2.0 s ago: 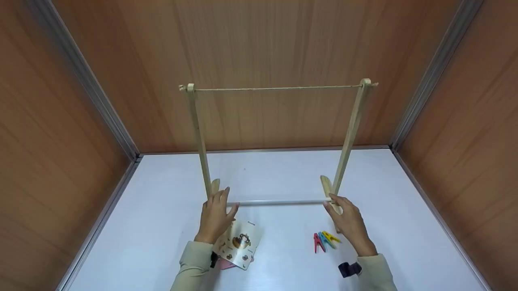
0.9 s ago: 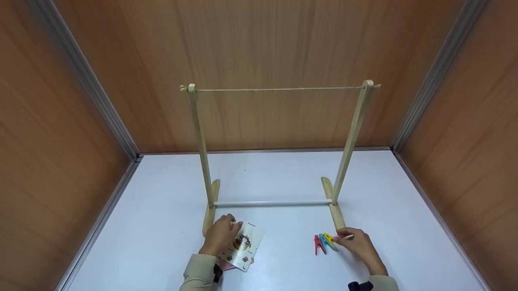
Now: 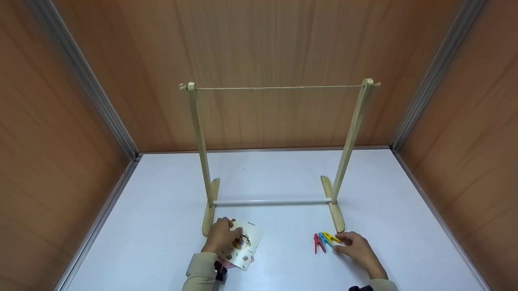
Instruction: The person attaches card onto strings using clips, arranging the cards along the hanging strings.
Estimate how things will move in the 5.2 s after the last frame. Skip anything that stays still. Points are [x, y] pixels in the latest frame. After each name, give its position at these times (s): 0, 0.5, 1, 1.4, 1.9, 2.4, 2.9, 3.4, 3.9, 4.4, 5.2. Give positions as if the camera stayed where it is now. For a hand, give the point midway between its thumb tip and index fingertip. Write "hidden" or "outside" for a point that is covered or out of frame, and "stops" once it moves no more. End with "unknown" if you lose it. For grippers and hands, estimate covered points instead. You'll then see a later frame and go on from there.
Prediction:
right hand: [331, 243] [329, 244] [329, 243] [330, 244] [331, 244] [333, 242] [334, 239] [334, 238] [335, 236] [335, 235] [338, 232]

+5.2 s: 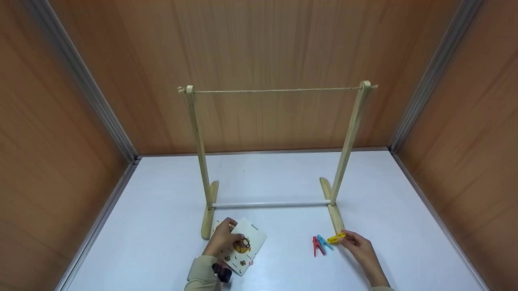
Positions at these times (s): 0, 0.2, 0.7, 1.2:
white monkey card: [243, 246] [245, 245] [248, 241] [254, 232]
yellow clothespin: [337, 238] [338, 238] [339, 235] [339, 228]
left hand: [237, 232] [238, 231] [241, 226] [243, 215]
right hand: [337, 234] [338, 233] [340, 230] [339, 223]

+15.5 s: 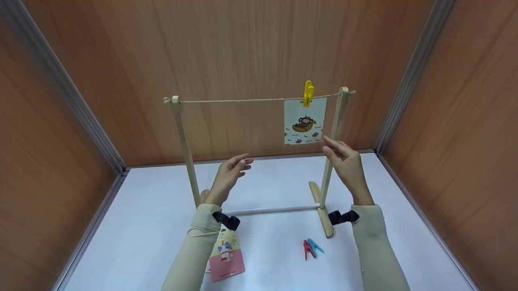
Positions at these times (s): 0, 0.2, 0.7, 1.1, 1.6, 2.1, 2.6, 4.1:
left hand: [244, 158] [240, 166] [235, 187] [232, 201] [224, 214] [219, 222] [218, 225] [218, 236]
right hand: [321, 143] [320, 154] [317, 179] [317, 194] [316, 215] [316, 230] [316, 241] [313, 250]

